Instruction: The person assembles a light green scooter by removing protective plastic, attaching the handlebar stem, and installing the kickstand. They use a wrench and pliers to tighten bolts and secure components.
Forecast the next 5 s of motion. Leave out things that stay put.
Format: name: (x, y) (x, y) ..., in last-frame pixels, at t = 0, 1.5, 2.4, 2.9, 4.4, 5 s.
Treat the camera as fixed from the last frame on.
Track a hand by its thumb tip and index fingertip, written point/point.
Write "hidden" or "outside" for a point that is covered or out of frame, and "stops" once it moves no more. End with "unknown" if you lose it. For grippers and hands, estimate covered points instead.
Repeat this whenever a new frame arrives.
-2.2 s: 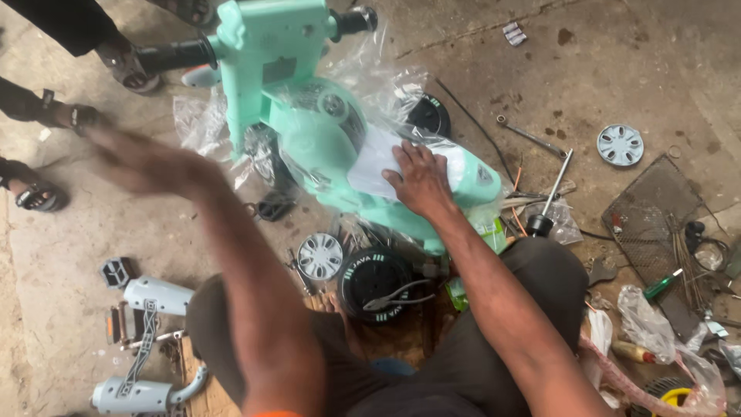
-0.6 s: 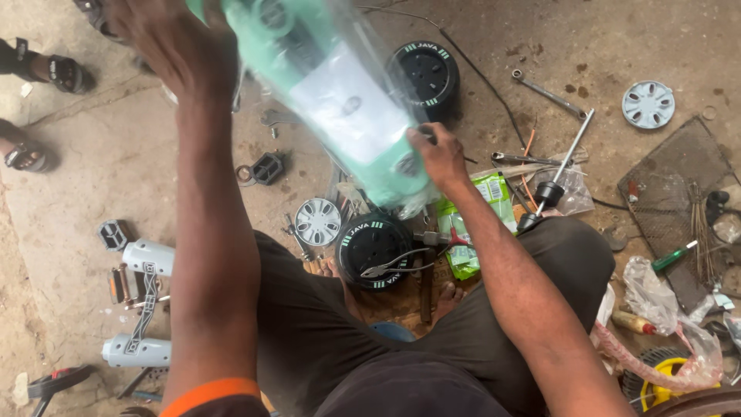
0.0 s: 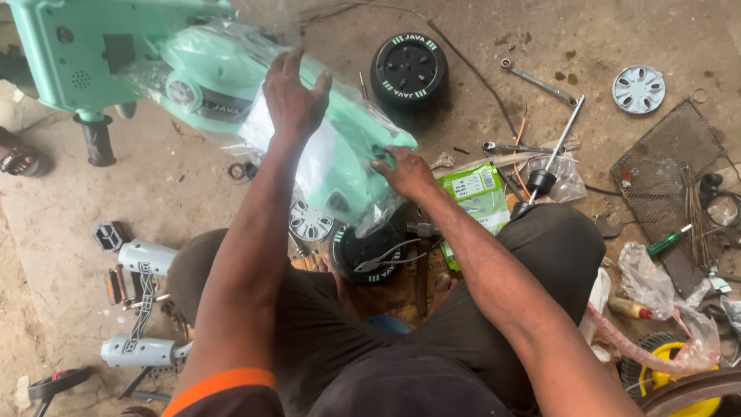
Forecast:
long steel axle rod: (548, 166) hidden (545, 169) (542, 157) (469, 86) (472, 99)
black plastic axle spacer: (542, 182) (542, 182) (545, 168) (549, 154) (411, 132) (454, 132)
black plastic axle spacer: (521, 211) (521, 211) (522, 192) (523, 180) (373, 178) (416, 186)
left hand: (331, 69)/(304, 38) (453, 126)/(455, 122) (436, 138)/(432, 115) (442, 144)/(434, 127) (429, 165)/(424, 97) (450, 118)/(452, 105)
right hand: (370, 160)/(381, 144) (514, 90)/(513, 77) (519, 192)/(529, 197) (527, 165)/(525, 166) (617, 56)/(611, 35) (494, 89)/(480, 75)

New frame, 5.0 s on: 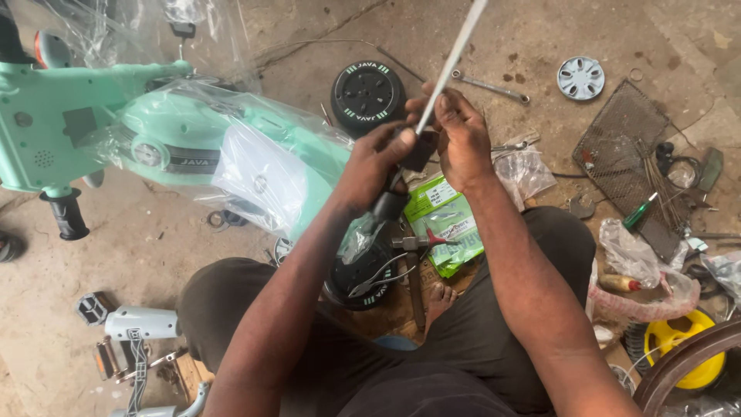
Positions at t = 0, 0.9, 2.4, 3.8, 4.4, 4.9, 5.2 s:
long steel axle rod: (426, 116) (295, 76) (291, 84) (464, 214) (444, 145) (449, 150) (441, 144)
black plastic axle spacer: (417, 148) (314, 112) (312, 107) (461, 260) hidden hidden hidden
black plastic axle spacer: (390, 205) (364, 161) (367, 158) (482, 205) hidden hidden hidden
small metal axle nut: hidden (397, 178) (401, 175) (485, 143) (444, 137) (459, 147) (462, 145)
left hand: (409, 136)/(410, 123) (336, 102)/(319, 76) (311, 98)/(316, 75) (476, 153)/(476, 135) (438, 125)/(452, 128) (459, 130)/(458, 143) (445, 122)/(445, 136)
right hand: (444, 103)/(430, 93) (395, 189)/(394, 183) (404, 186)/(397, 184) (496, 142)/(495, 139) (449, 139)/(455, 138) (462, 149)/(474, 154) (451, 155)/(460, 131)

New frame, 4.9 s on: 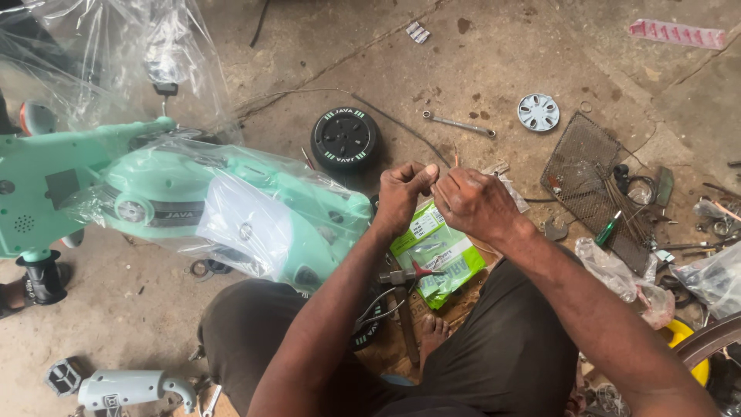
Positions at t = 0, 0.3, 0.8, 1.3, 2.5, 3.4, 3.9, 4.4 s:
long steel axle rod: (426, 188) (419, 183) (422, 177) (406, 166) (430, 155) (444, 177) (448, 178) (454, 188)
metal pliers: (375, 309) (375, 309) (375, 309) (375, 309) (490, 228) (495, 184) (497, 186) (502, 205)
small metal axle nut: (435, 185) (437, 184) hidden hidden hidden (449, 176) (452, 179) (459, 188)
left hand: (434, 169)/(434, 180) (421, 163)/(421, 175) (421, 159)/(424, 164) (402, 154)/(413, 160) (424, 146)/(433, 152) (445, 159)/(452, 161) (452, 161)/(457, 166) (457, 169)/(463, 174)
right hand: (438, 187)/(450, 190) (428, 193)/(435, 171) (424, 176)/(433, 164) (413, 231)/(414, 232) (497, 252)/(486, 211) (553, 202)/(510, 163) (562, 197)/(523, 164) (520, 228)/(518, 230)

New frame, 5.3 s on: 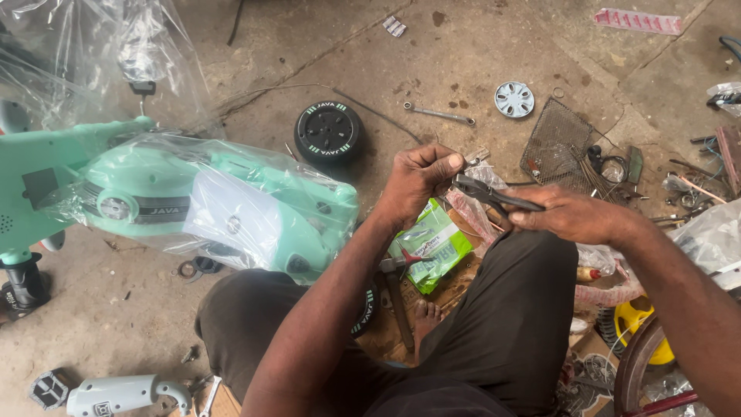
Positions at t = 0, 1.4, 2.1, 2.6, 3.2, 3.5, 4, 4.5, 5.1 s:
long steel axle rod: (452, 180) (423, 161) (415, 177) (406, 192) (432, 148) (407, 143) (366, 154) (318, 149) (327, 146)
black plastic axle spacer: hidden hidden hidden hidden (368, 142) (367, 141) (357, 153) (350, 144) (319, 148)
black plastic axle spacer: hidden hidden hidden hidden (385, 143) (386, 142) (381, 153) (372, 145) (347, 142)
metal pliers: (496, 197) (418, 240) stops
small metal axle nut: (456, 180) (427, 156) (431, 174) hidden hidden hidden hidden hidden hidden
left hand: (459, 160)/(461, 166) (421, 151)/(427, 161) (413, 163)/(416, 170) (403, 173)/(400, 173) (328, 144)/(354, 147) (334, 143)/(344, 138) (294, 139)/(326, 147) (271, 128)/(310, 134) (247, 144)/(286, 136)
right hand: (514, 218)/(496, 206) (425, 161)/(429, 147) (446, 167)/(443, 154) (391, 186)/(393, 190) (495, 127)/(476, 141) (464, 126)/(445, 140) (477, 125)/(446, 129) (443, 131)/(440, 135) (430, 155)/(427, 147)

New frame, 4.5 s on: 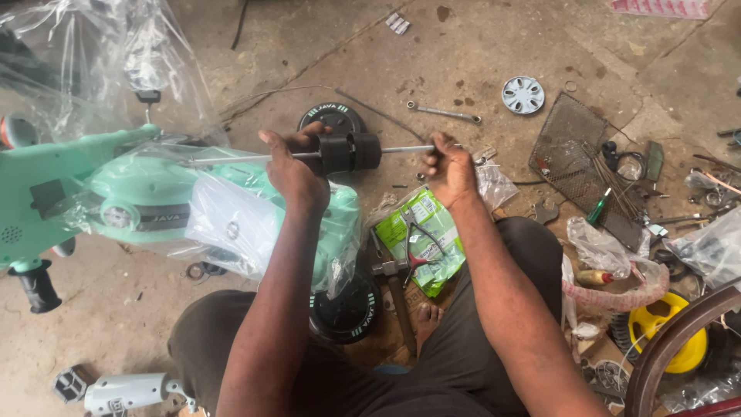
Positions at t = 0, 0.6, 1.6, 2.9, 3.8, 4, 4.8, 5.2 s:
long steel axle rod: (310, 155) (322, 152) (323, 165) (321, 163) (294, 168) (324, 167) (387, 111) (398, 117)
black plastic axle spacer: (336, 153) (312, 154) (325, 165) (335, 163) (452, 215) (449, 228) stops
black plastic axle spacer: (365, 151) (342, 146) (428, 148) hidden (417, 211) stops
left hand: (261, 136)/(301, 141) (242, 152)/(281, 142) (262, 152)/(302, 146) (273, 147)/(312, 146) (262, 135)/(304, 146) (298, 135)/(339, 147) (335, 271)/(325, 275) (339, 267)/(327, 263)
right hand: (440, 134)/(437, 138) (426, 158)/(424, 150) (433, 151)/(425, 135) (385, 203)/(391, 183) (443, 224)/(449, 182) (391, 190)/(394, 165) (379, 112)/(378, 104) (392, 105)/(393, 102)

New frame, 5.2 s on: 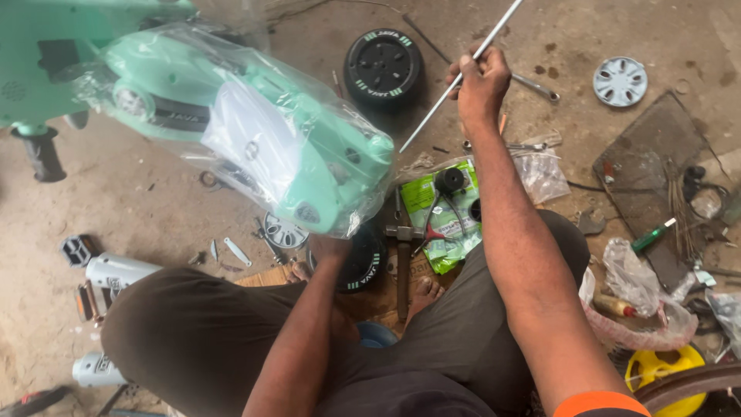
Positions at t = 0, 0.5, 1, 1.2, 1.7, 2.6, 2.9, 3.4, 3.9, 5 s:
long steel axle rod: (468, 70) (525, 118) (464, 160) (460, 170) (464, 123) (426, 125) (411, 136) (540, 110) (511, 115) (539, 106)
black plastic axle spacer: (449, 181) (449, 181) (445, 183) (444, 180) (430, 152) (407, 170) (405, 177) (409, 185) (406, 195) (409, 193)
left hand: (352, 217)/(339, 209) (421, 246)/(409, 242) (420, 220)/(412, 217) (421, 217)/(411, 214) (407, 153)/(417, 143) (418, 190)/(402, 147) (417, 200)/(404, 148) (410, 204)/(403, 161) (410, 210)/(402, 175) (408, 202)/(407, 171)
right hand: (467, 52)/(469, 48) (513, 107)/(516, 99) (439, 177)/(461, 161) (436, 185)/(458, 163) (440, 168)/(444, 131) (424, 191)/(410, 148) (429, 194)/(415, 154) (541, 107)/(526, 100) (506, 110)/(502, 105) (522, 114)/(523, 102)

